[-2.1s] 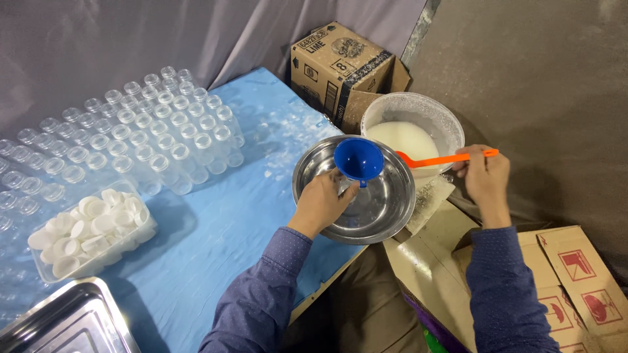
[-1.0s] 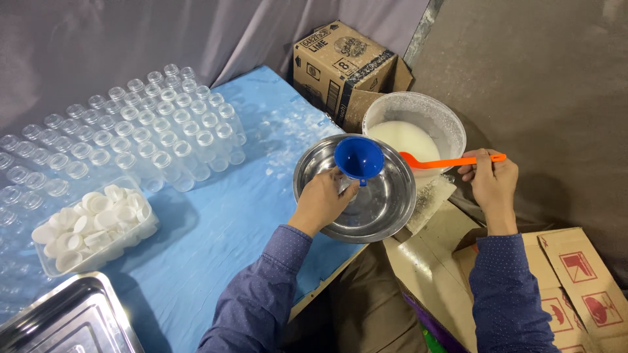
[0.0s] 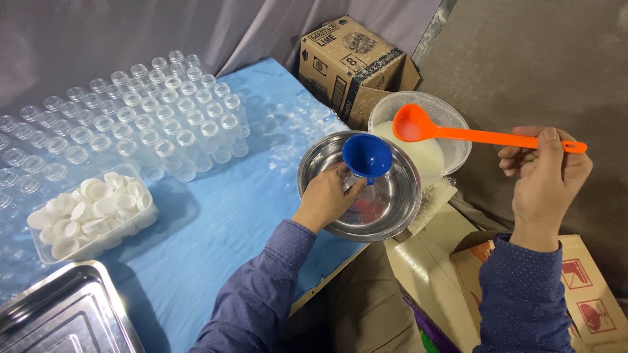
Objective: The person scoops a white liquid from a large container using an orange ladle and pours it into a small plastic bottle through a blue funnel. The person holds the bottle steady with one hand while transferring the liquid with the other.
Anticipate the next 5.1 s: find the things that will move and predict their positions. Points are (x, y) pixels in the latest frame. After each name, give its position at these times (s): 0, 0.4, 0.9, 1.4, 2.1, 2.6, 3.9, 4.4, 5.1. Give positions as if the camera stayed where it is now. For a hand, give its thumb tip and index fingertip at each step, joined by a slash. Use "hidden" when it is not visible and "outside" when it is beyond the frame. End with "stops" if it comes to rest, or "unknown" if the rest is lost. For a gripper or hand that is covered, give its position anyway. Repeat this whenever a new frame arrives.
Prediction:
orange ladle: (479, 136) (448, 155) (426, 164) (436, 167) (419, 157) (431, 169) (430, 161) (431, 164) (427, 165)
right hand: (549, 131)/(513, 139) (511, 147)/(483, 152) (479, 153)/(455, 158) (489, 158)/(467, 164) (471, 149)/(449, 153) (482, 161)/(460, 166) (473, 163)/(458, 162) (476, 165)/(459, 163) (472, 181)/(458, 172)

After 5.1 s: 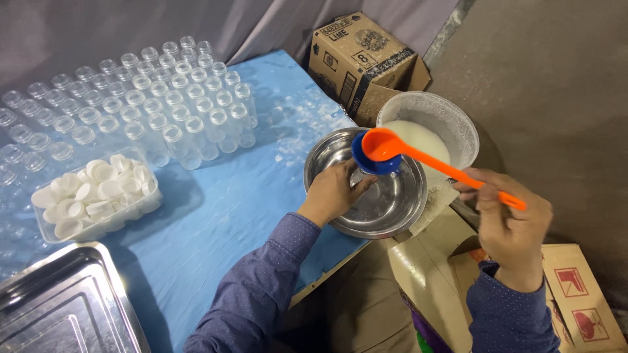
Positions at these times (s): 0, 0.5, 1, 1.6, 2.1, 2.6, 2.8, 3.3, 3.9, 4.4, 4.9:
orange ladle: (438, 166) (462, 156) (429, 132) (427, 152) (424, 155) (425, 146) (421, 144) (404, 140) (418, 138) (410, 145) (413, 143)
left hand: (374, 179)/(361, 161) (376, 178)/(361, 172) stops
right hand: (483, 184)/(469, 174) (518, 174)/(498, 168) (442, 132)/(440, 131) (431, 143)/(432, 154) (423, 150)/(423, 164) (425, 144)/(432, 149) (425, 135)/(431, 142) (404, 138)/(406, 146) (418, 137)/(424, 143) (404, 145)/(409, 156) (413, 138)/(418, 142)

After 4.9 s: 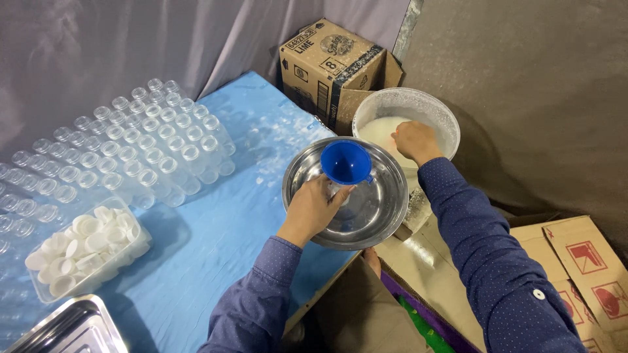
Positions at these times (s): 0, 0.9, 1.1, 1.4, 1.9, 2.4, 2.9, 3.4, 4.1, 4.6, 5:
orange ladle: (395, 139) (403, 129) (395, 131) (390, 141) (393, 133) (388, 141) (398, 141) (397, 139) (391, 142) (410, 138) (410, 124)
right hand: (394, 135)/(401, 137) (403, 127)/(409, 136) (394, 130)/(395, 136) (384, 140)/(388, 152) (393, 131)/(392, 135) (381, 140)/(381, 146) (399, 141)/(406, 145) (401, 127)/(407, 135) (387, 140)/(386, 147) (412, 133)/(412, 138) (430, 118)/(423, 129)

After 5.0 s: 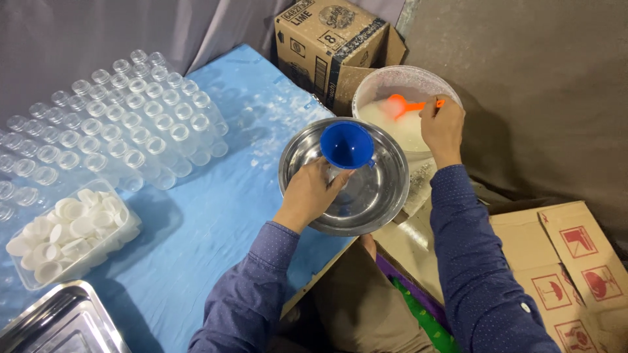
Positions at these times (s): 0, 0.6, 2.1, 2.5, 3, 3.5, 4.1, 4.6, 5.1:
orange ladle: (412, 106) (411, 106) (462, 126) (448, 121) (439, 142) (452, 135) (475, 121) (439, 146) (403, 155)
left hand: (352, 173)/(334, 167) (353, 172)/(333, 170) (351, 176)/(337, 175) (351, 175)/(336, 171) (351, 175)/(336, 167) (351, 176)/(336, 166) (350, 177)/(333, 154) (349, 175)/(335, 155) (349, 175)/(336, 159)
right hand: (434, 101)/(426, 112) (440, 98)/(429, 106) (506, 107)/(486, 120) (493, 107)/(473, 116) (473, 129)/(456, 138) (500, 125)/(479, 132) (554, 112)/(518, 123) (510, 132)/(482, 139) (462, 143)/(441, 147)

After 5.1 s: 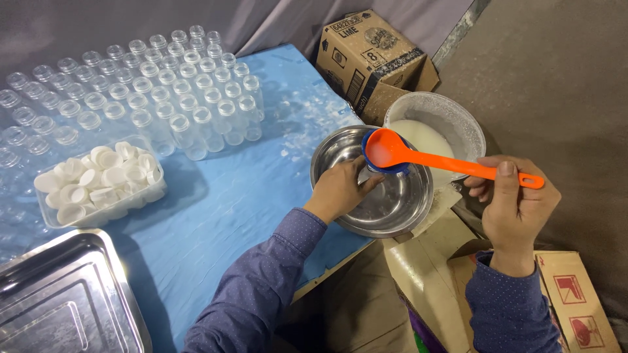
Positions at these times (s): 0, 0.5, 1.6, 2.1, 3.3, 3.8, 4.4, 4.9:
left hand: (380, 177)/(367, 162) (375, 179)/(369, 165) (380, 178)/(361, 171) (381, 177)/(362, 173) (378, 179)/(357, 181) (380, 179)/(368, 155) stops
right hand: (506, 160)/(482, 163) (515, 162)/(491, 170) (503, 159)/(479, 164) (492, 162)/(470, 162) (489, 169)/(469, 169) (503, 172)/(483, 173) (505, 176)/(485, 176) (501, 191)/(486, 180)

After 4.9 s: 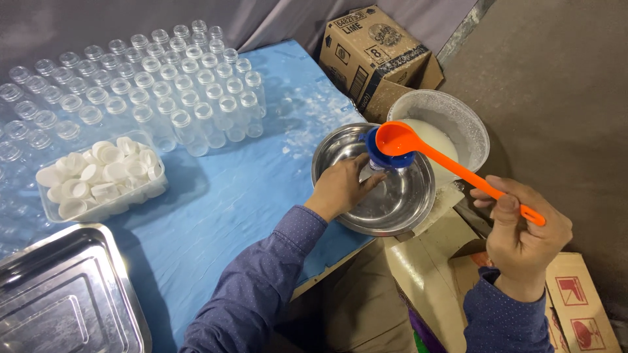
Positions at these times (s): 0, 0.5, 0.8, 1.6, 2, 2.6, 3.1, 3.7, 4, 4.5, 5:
orange ladle: (453, 168) (441, 176) (435, 176) (489, 147) (444, 132) (426, 146) (412, 137) (429, 159) (423, 142) (420, 142) (419, 137)
left hand: (383, 176)/(370, 156) (382, 177)/(369, 161) (383, 176)/(368, 159) (383, 177)/(367, 165) (387, 176)/(368, 164) (388, 177)/(367, 171) (388, 175)/(368, 173) (390, 173)/(369, 170) (389, 174)/(368, 170) (389, 174)/(368, 169) (389, 174)/(368, 160)
right hand: (506, 192)/(491, 180) (481, 204)/(469, 193) (476, 210)/(465, 197) (543, 174)/(521, 169) (461, 130)/(459, 132) (422, 145)/(419, 158) (405, 142)/(405, 147) (426, 151)/(435, 157) (413, 145)/(419, 161) (421, 138)/(425, 143) (410, 139)/(412, 147)

